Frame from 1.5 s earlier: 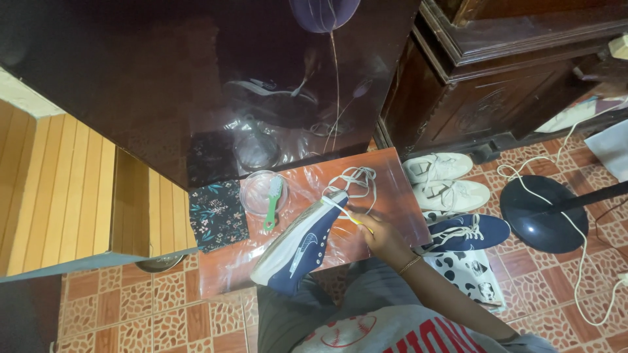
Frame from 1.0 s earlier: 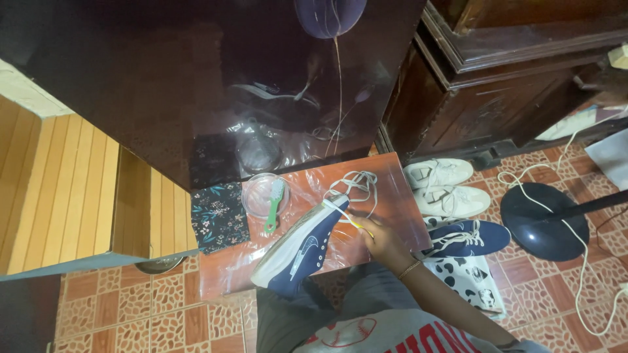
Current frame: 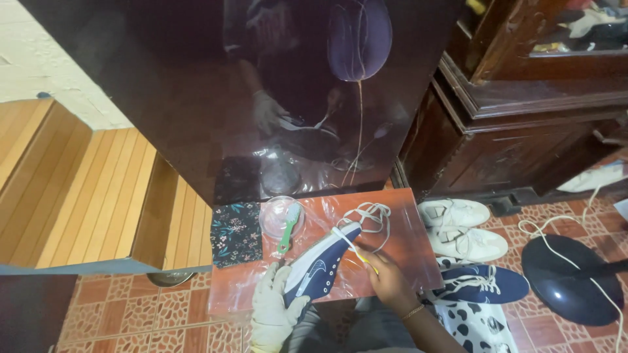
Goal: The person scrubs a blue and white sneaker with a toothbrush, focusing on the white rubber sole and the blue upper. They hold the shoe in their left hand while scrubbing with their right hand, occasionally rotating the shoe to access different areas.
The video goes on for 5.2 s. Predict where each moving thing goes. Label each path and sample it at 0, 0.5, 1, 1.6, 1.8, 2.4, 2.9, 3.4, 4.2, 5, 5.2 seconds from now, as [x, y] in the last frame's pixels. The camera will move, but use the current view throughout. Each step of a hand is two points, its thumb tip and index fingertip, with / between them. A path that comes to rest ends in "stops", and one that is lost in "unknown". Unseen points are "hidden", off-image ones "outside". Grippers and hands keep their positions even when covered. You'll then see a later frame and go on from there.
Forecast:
yellow and white toothbrush: [357, 253] [334, 274] [364, 257] [348, 258] [364, 246] [348, 269] [328, 288] [327, 286] [344, 264] [358, 252] [355, 256]
left hand: [307, 298]/[286, 268] [308, 298]/[290, 268] [308, 299]/[291, 266] [311, 303]/[293, 269] [311, 303]/[292, 272] [311, 302]/[292, 269] [309, 303]/[274, 265] [311, 301]/[283, 266] [312, 302]/[285, 269] stops
right hand: [367, 265]/[356, 248] [357, 281]/[339, 266] [375, 269]/[360, 250] [366, 266]/[363, 256] [369, 263]/[367, 254] [361, 282]/[351, 266] [340, 298]/[327, 284] [337, 304]/[324, 291] [352, 284]/[342, 271] [366, 267]/[357, 249] [375, 274]/[365, 257]

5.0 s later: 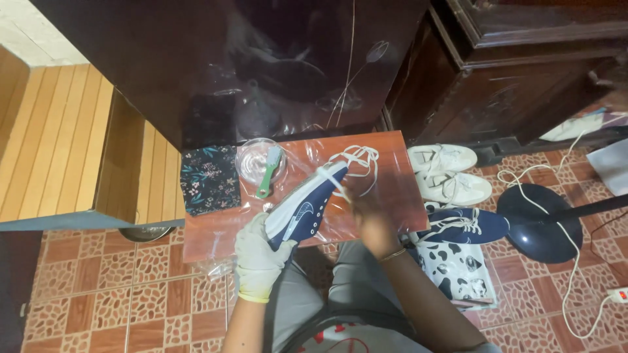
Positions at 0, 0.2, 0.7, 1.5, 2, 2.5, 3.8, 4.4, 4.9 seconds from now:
unlaced navy and white sneaker: [301, 209] [301, 210] [301, 209] [305, 215] [303, 233] [298, 253] [278, 226] stops
yellow and white toothbrush: [343, 191] [340, 197] [358, 184] [362, 185] [313, 169] [278, 164] [344, 215] [342, 210] [337, 217]
left hand: [293, 240]/[269, 214] [290, 241]/[267, 212] [292, 241]/[265, 211] [278, 236]/[294, 226] [292, 280]/[276, 242] [293, 309]/[263, 265] [244, 253]/[260, 251] [246, 247]/[262, 253] [243, 251]/[260, 248]
right hand: [351, 206]/[342, 187] [360, 214]/[350, 197] [373, 205]/[359, 188] [367, 198]/[362, 183] [328, 178]/[319, 165] [287, 164]/[278, 167] [363, 233]/[349, 218] [349, 223]/[348, 220] [351, 228]/[347, 215]

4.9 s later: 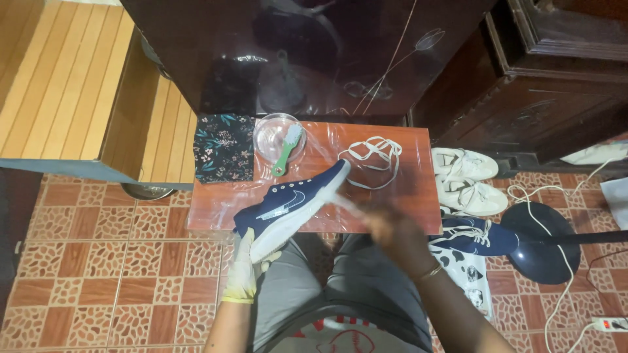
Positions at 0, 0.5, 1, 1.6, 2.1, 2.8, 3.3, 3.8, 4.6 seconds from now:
yellow and white toothbrush: [354, 210] [348, 216] [354, 208] [337, 220] [360, 199] [348, 212] [354, 210] [365, 188] [363, 186]
left hand: [250, 227]/[267, 226] [249, 227]/[267, 227] [250, 228]/[267, 228] [249, 227]/[267, 227] [249, 228]/[268, 228] [311, 228]/[297, 183] stops
right hand: [367, 223]/[365, 209] [363, 228]/[350, 215] [367, 221]/[356, 208] [360, 230]/[348, 216] [372, 216]/[364, 200] [355, 224]/[353, 215] [355, 213]/[354, 207] [359, 185]/[367, 191] [358, 183]/[361, 186]

